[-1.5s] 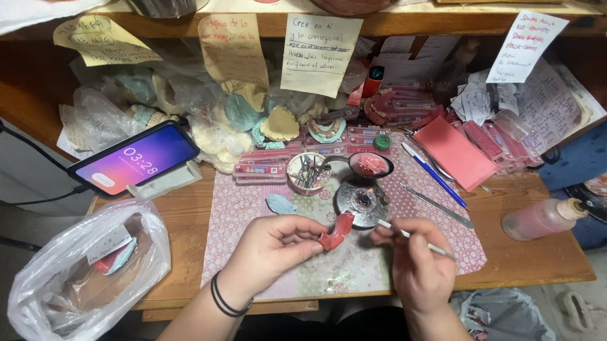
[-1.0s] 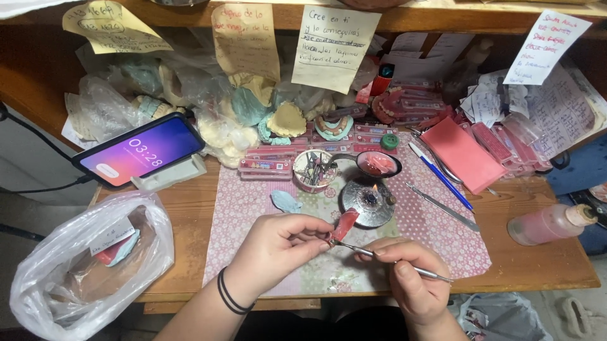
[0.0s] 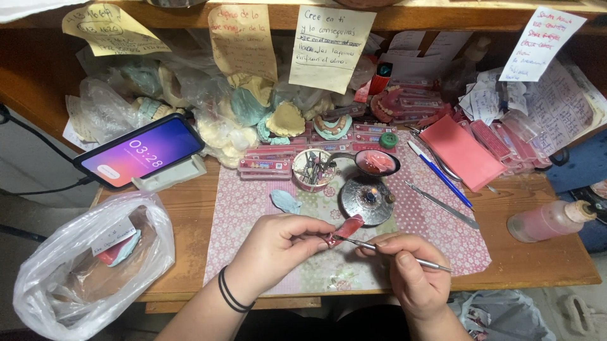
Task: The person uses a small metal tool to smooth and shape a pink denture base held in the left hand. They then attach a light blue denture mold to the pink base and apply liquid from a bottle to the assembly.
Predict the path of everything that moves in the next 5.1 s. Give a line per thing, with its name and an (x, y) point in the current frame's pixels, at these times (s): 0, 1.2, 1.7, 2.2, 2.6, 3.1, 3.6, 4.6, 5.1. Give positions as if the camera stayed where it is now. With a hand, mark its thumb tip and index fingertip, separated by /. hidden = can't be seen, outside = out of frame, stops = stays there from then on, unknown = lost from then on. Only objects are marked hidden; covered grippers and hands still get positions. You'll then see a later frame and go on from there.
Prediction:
pink wax denture base: (345, 231) (345, 234) (346, 234) (345, 232) (345, 231) (346, 231) (343, 231) (338, 240) (342, 253)
metal wax carving tool: (393, 254) (397, 262) (397, 257) (398, 265) (399, 270) (396, 270) (428, 225) (403, 220) (392, 233)
left hand: (324, 244)/(332, 231) (325, 245)/(333, 232) (326, 246)/(334, 233) (326, 244)/(333, 230) (325, 244)/(331, 230) (327, 245)/(333, 230) (325, 244)/(330, 227) (317, 234)/(325, 224) (318, 238)/(328, 229)
right hand: (401, 255)/(382, 248) (400, 265)/(381, 257) (402, 260)/(383, 250) (404, 269)/(385, 259) (402, 273)/(382, 262) (393, 274)/(375, 262) (425, 225)/(413, 212) (387, 244)/(389, 232) (368, 261)/(388, 247)

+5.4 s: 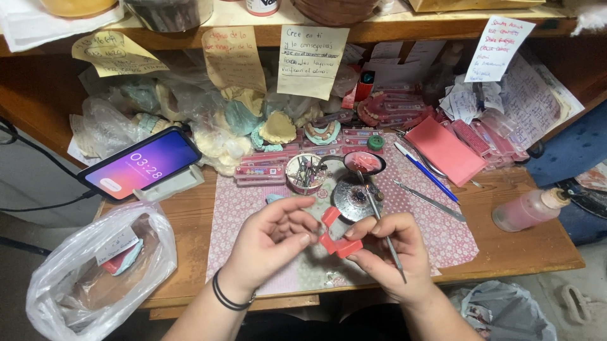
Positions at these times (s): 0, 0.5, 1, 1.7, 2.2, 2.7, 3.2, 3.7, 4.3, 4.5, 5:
pink wax denture base: (338, 239) (344, 246) (336, 213) (329, 214) (330, 216) (329, 217) (330, 217) (330, 218) stops
metal wax carving tool: (382, 226) (366, 230) (411, 208) (411, 206) (410, 206) (410, 206) (409, 206) (409, 206) (388, 230) stops
left hand: (309, 238)/(313, 204) (330, 231)/(341, 221) (336, 198)/(347, 188) (332, 199)/(344, 191) (332, 199)/(345, 194) (335, 201)/(345, 194) (335, 204)/(345, 196) (336, 203)/(345, 196) (334, 206)/(345, 199) stops
right hand: (357, 256)/(379, 236) (347, 258)/(365, 233) (408, 205)/(397, 192) (414, 200)/(398, 198) (417, 201)/(399, 199) (416, 202)/(399, 199) (416, 200)/(398, 198) (414, 201)/(398, 199) (397, 229)/(379, 224) stops

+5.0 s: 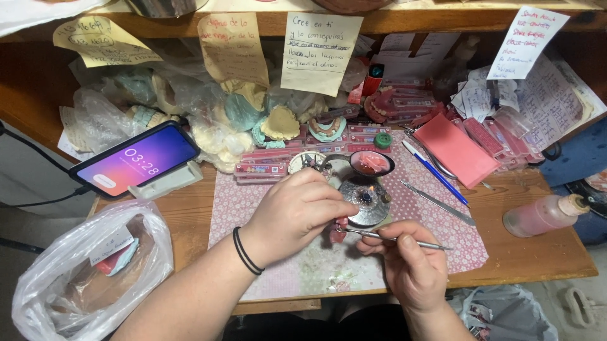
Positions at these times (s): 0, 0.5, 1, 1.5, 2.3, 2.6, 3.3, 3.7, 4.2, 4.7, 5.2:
metal wax carving tool: (396, 239) (397, 240) (399, 240) (401, 237) (405, 238) (447, 202) (455, 215) (396, 232) (401, 228) (433, 194) (419, 229)
left hand: (343, 212)/(356, 208) (345, 216)/(356, 211) (346, 217)/(357, 212) (347, 218)/(357, 213) (346, 216)/(357, 211) (339, 205)/(350, 202) (338, 207)/(350, 200) (339, 209)/(352, 205) (339, 209)/(352, 204) stops
right hand: (403, 239)/(385, 232) (404, 238)/(385, 233) (407, 239)/(388, 232) (409, 236)/(391, 231) (410, 237)/(392, 230) (443, 197)/(423, 188) (450, 207)/(432, 204) (408, 229)/(388, 225) (411, 227)/(392, 220) (426, 189)/(414, 183) (425, 225)/(407, 223)

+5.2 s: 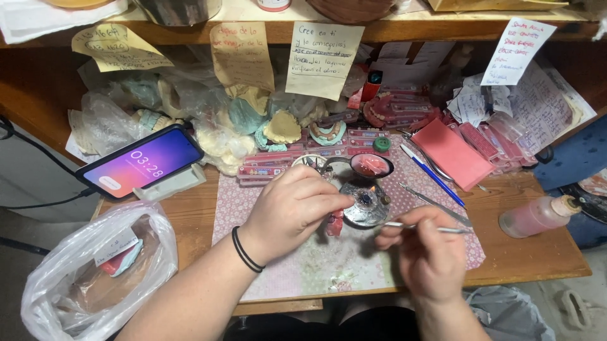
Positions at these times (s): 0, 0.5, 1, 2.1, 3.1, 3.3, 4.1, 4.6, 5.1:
pink wax denture base: (334, 224) (335, 225) (333, 222) (330, 211) (330, 207) (331, 208) (332, 207) (331, 209) (333, 214)
metal wax carving tool: (417, 227) (398, 228) (443, 202) (419, 214) (415, 215) (415, 216) (418, 217) (418, 218) (408, 250)
left hand: (339, 204)/(351, 199) (340, 205)/(352, 201) (337, 199)/(350, 197) (342, 218)/(343, 195) (336, 207)/(338, 195) (340, 205)/(338, 197) (342, 205)/(338, 200) (337, 207)/(332, 203) (336, 215)/(337, 209)
right hand: (423, 223)/(406, 222) (405, 225)/(389, 222) (437, 194)/(424, 190) (421, 208)/(410, 206) (415, 211)/(404, 206) (416, 212)/(404, 206) (417, 212)/(404, 207) (417, 213)/(405, 207) (406, 252)/(387, 236)

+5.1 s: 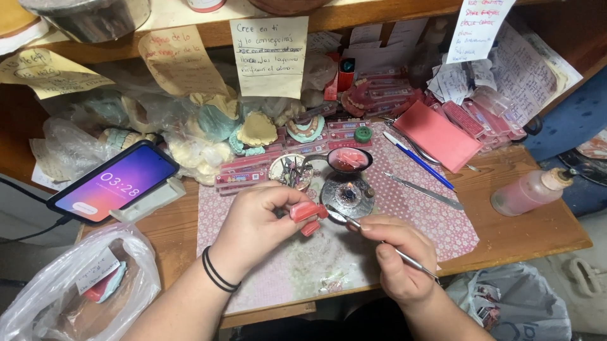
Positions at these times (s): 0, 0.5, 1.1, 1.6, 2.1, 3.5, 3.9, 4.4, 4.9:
metal wax carving tool: (384, 244) (378, 251) (379, 251) (377, 252) (375, 257) (413, 187) (414, 193) (397, 237) (359, 227)
right hand: (381, 247)/(363, 231) (369, 252)/(353, 235) (373, 253)/(355, 235) (370, 255)/(354, 237) (370, 260)/(354, 243) (410, 185)/(399, 178) (408, 189)/(400, 182) (376, 231)/(368, 228) (321, 242)/(349, 233)

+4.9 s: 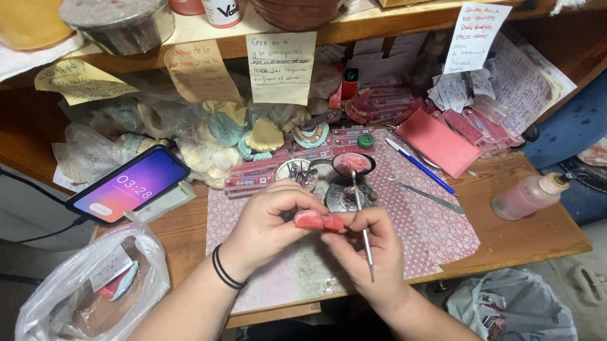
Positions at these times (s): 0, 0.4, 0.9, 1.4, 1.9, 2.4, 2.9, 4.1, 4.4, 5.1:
pink wax denture base: (319, 222) (337, 227) (331, 229) (323, 210) (318, 207) (339, 237) (325, 204) (328, 210) (329, 214) (330, 215)
metal wax carving tool: (363, 225) (373, 226) (370, 230) (394, 208) (397, 206) (400, 207) (401, 206) (383, 233) stops
left hand: (323, 221)/(325, 214) (321, 228)/(335, 221) (323, 251)/(327, 236) (316, 225)/(321, 213) (313, 227)/(313, 210) (324, 243)/(337, 235) (321, 223)/(322, 209) (322, 232)/(323, 217) stops
right hand: (328, 240)/(354, 231) (350, 235)/(363, 230) (343, 239)/(356, 230) (385, 204)/(375, 195) (399, 200)/(383, 197) (401, 200)/(385, 199) (403, 200)/(388, 198) (387, 233)/(370, 229) stops

